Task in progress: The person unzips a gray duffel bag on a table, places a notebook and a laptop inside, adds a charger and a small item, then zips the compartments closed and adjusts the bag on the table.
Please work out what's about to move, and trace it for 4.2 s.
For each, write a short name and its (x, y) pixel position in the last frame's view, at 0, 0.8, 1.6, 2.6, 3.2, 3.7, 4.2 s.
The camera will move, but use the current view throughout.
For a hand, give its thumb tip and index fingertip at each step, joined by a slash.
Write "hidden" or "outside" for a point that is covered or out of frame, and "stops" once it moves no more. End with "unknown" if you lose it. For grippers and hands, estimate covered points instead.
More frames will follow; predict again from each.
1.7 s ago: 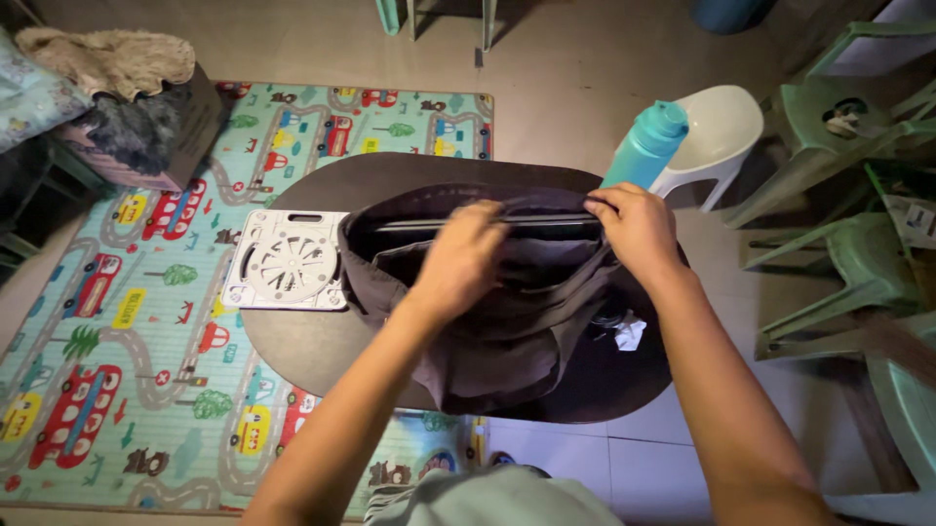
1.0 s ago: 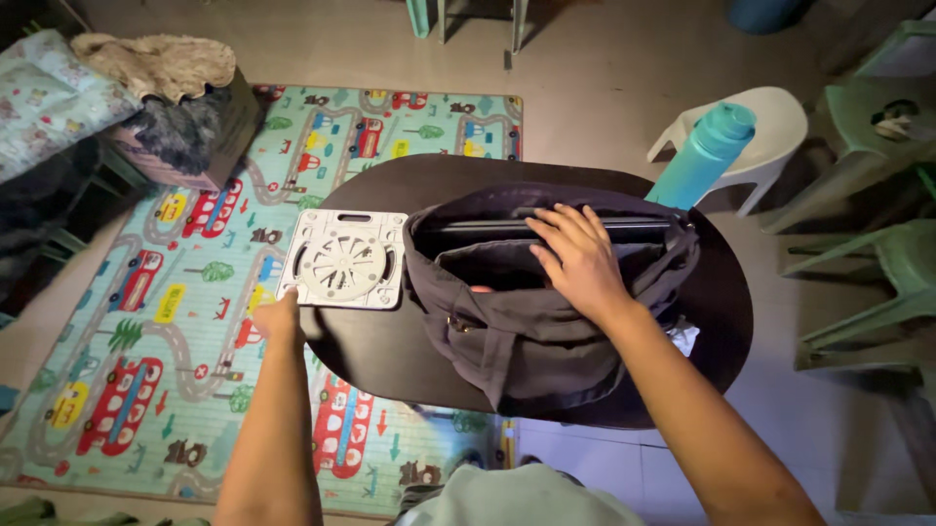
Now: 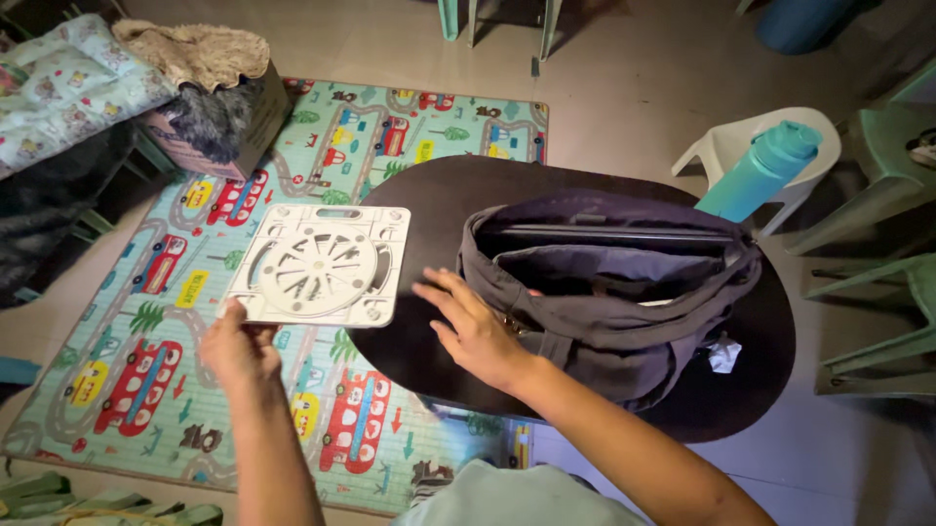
gray fabric bag: (603, 295) (603, 295) (602, 320) (566, 313) stops
white plastic laptop stand: (322, 266) (483, 259) (644, 180) (605, 220) (563, 229) (551, 225) (541, 228)
left hand: (234, 301)/(238, 305) (318, 232)/(325, 228) (519, 201)/(512, 178) (514, 195)/(507, 180) (516, 194)/(507, 181) (525, 205)/(518, 189) (535, 204)/(526, 190)
right hand: (434, 327)/(418, 288) (572, 274)/(561, 265) (738, 175)/(765, 160) (591, 213)/(597, 200) (556, 231)/(570, 225) (556, 234)/(567, 227) (550, 223)/(560, 224)

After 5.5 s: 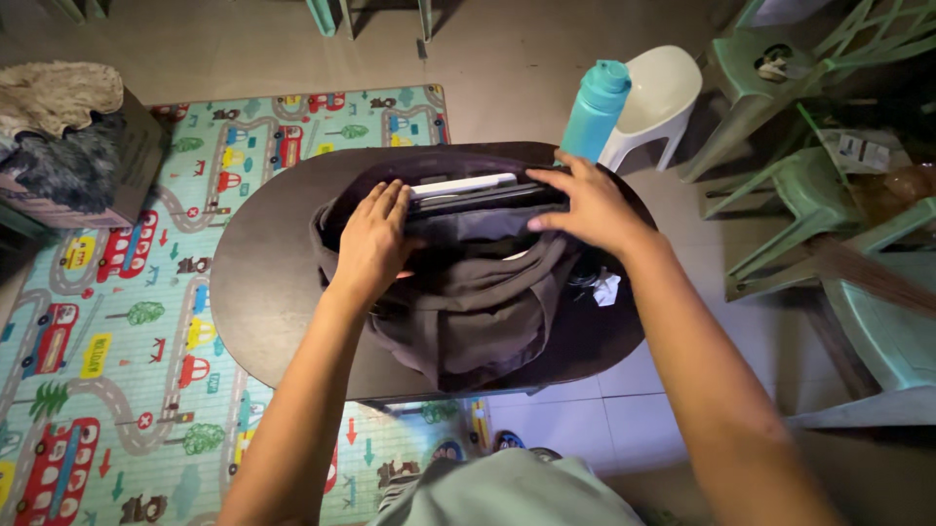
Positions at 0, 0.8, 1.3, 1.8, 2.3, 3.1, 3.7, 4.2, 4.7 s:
gray fabric bag: (456, 275) (464, 268) (477, 260) (481, 248) (476, 255) (473, 260) (452, 286) stops
black charger with coiled cable: (585, 278) (585, 278) (599, 260) (599, 251) (600, 244) (655, 186) (549, 223) (512, 249) (514, 236)
left hand: (412, 235)/(407, 187) (440, 282)/(427, 263) (583, 314)/(599, 276) (574, 292)/(581, 256) (573, 291)/(580, 257) (566, 291)/(575, 258) (542, 234)/(496, 183) (442, 222)/(447, 218) (507, 254)/(508, 236)
right hand: (531, 227)/(528, 170) (608, 257)/(619, 239) (571, 265)/(585, 246) (564, 267)/(574, 243) (573, 246)/(579, 233) (649, 177)/(643, 173) (543, 210)/(542, 185) (523, 226)/(510, 203) (526, 222)/(524, 207)

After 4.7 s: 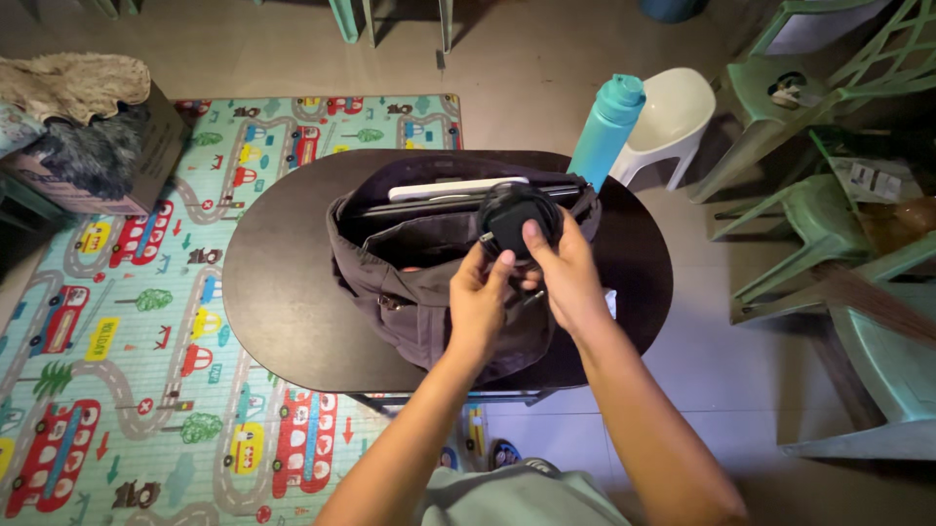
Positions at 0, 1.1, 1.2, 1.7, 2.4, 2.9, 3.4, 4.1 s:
gray fabric bag: (446, 275) (459, 270) (458, 272) (463, 267) (469, 266) (467, 261) (465, 263) (473, 257)
black charger with coiled cable: (516, 224) (578, 187) (570, 186) (458, 212) (400, 255) hidden hidden hidden
left hand: (510, 253)/(513, 236) (429, 257)/(425, 228) (427, 255)/(428, 252) (431, 281)/(432, 277) (432, 287)/(434, 276) (432, 287)/(434, 285) (428, 257)/(430, 255) (427, 242)/(429, 224)
right hand: (530, 223)/(530, 209) (595, 188)/(586, 173) (585, 186)/(583, 166) (457, 227)/(456, 188) (411, 259)/(395, 243) (393, 256)/(395, 254) (451, 220)/(451, 214) (608, 192)/(617, 175)

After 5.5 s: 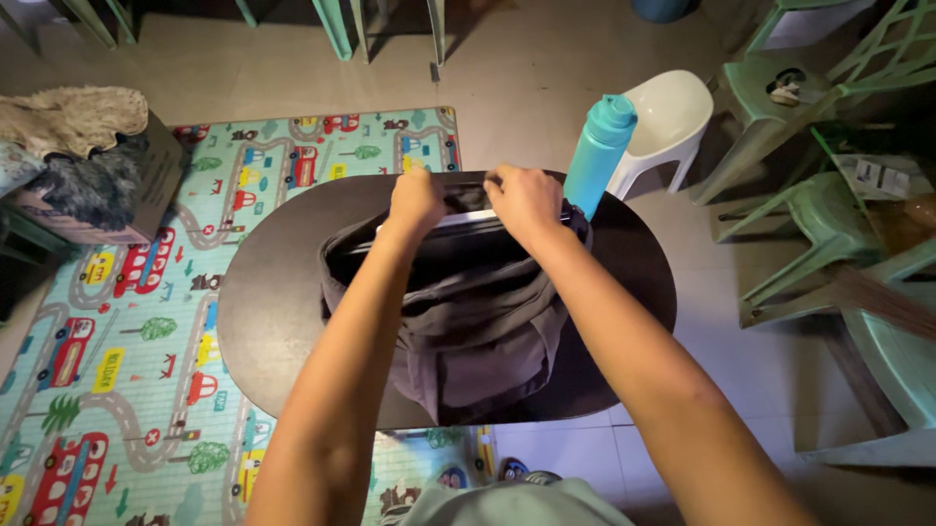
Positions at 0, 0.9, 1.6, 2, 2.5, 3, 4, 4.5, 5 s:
left hand: (440, 195)/(437, 193) (430, 186)/(419, 176) (446, 312)/(435, 302) (444, 290)/(443, 292) (437, 246)/(426, 249) (436, 253)/(431, 252) (352, 247)/(322, 240) (316, 253)/(309, 242) (418, 344)/(410, 298)
right hand: (486, 183)/(491, 176) (454, 197)/(462, 191) (430, 194)/(461, 200) (434, 169)/(434, 178) (461, 217)/(461, 223) (462, 268)/(469, 257) (542, 195)/(560, 173) (563, 199)/(569, 189) (546, 344)/(522, 286)

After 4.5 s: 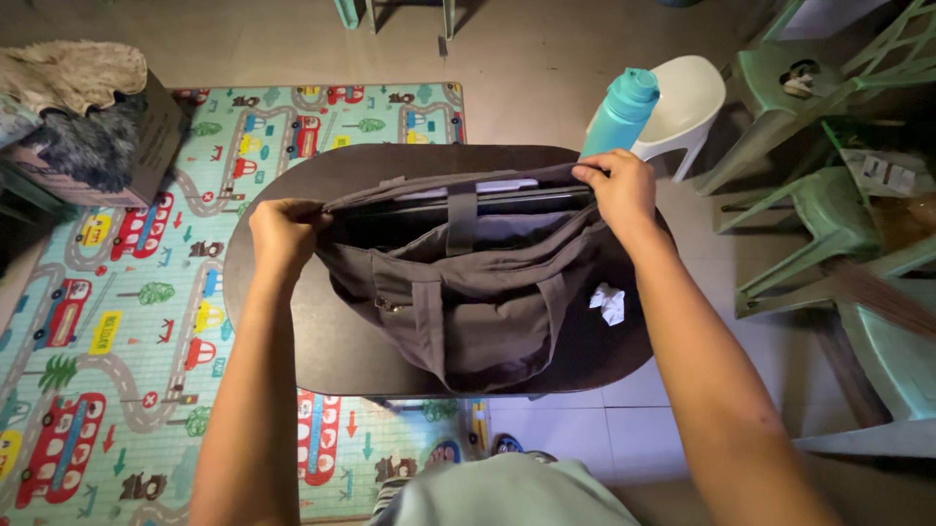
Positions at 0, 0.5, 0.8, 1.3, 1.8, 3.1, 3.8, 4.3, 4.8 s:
gray fabric bag: (465, 275) (465, 270) (464, 269) (465, 265) (458, 265) (452, 263) stops
left hand: (325, 217)/(318, 205) (428, 308)/(422, 263) (423, 283)/(416, 271) (409, 242)/(403, 239) (541, 209)/(536, 202) (593, 171)/(589, 173) (575, 188)/(563, 193) (558, 192)/(545, 189) (558, 185)/(546, 191)
right hand: (577, 171)/(584, 161) (555, 314)/(534, 256) (554, 257)/(552, 246) (550, 234)/(549, 222) (610, 191)/(597, 188) (599, 169)/(589, 177) (605, 166)/(598, 175) (594, 169)/(585, 172) (580, 174)/(593, 173)

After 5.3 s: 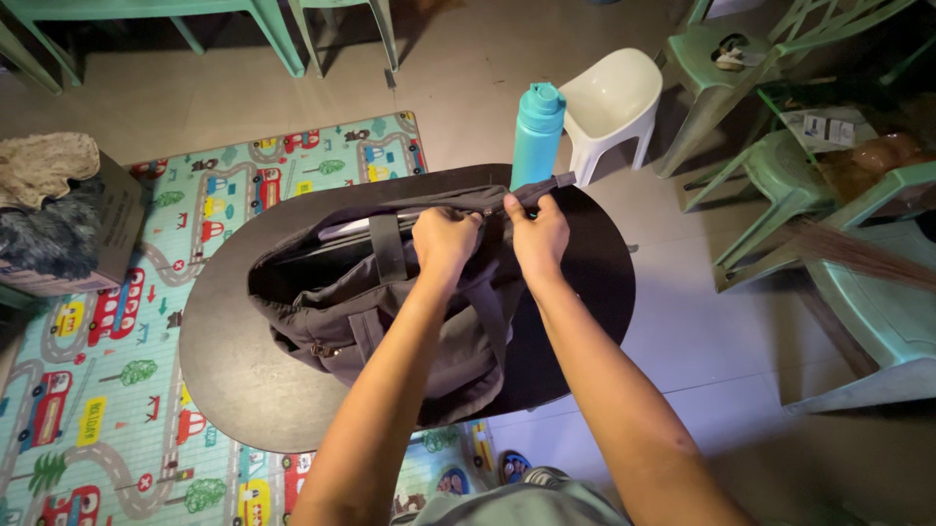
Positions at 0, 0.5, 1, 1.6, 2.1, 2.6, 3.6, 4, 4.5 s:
left hand: (477, 214)/(464, 225) (473, 216)/(451, 222) (467, 219)/(450, 222) (475, 219)/(465, 221) (472, 217)/(455, 225) (460, 221)/(440, 219) (472, 259)/(451, 244) (432, 250)/(427, 248) (459, 228)/(435, 227)
right hand: (507, 199)/(521, 200) (510, 198)/(525, 200) (512, 198)/(526, 200) (487, 215)/(516, 199) (513, 193)/(522, 191) (516, 194)/(521, 193) (487, 222)/(483, 205) (487, 217)/(488, 212) (490, 216)/(490, 210)

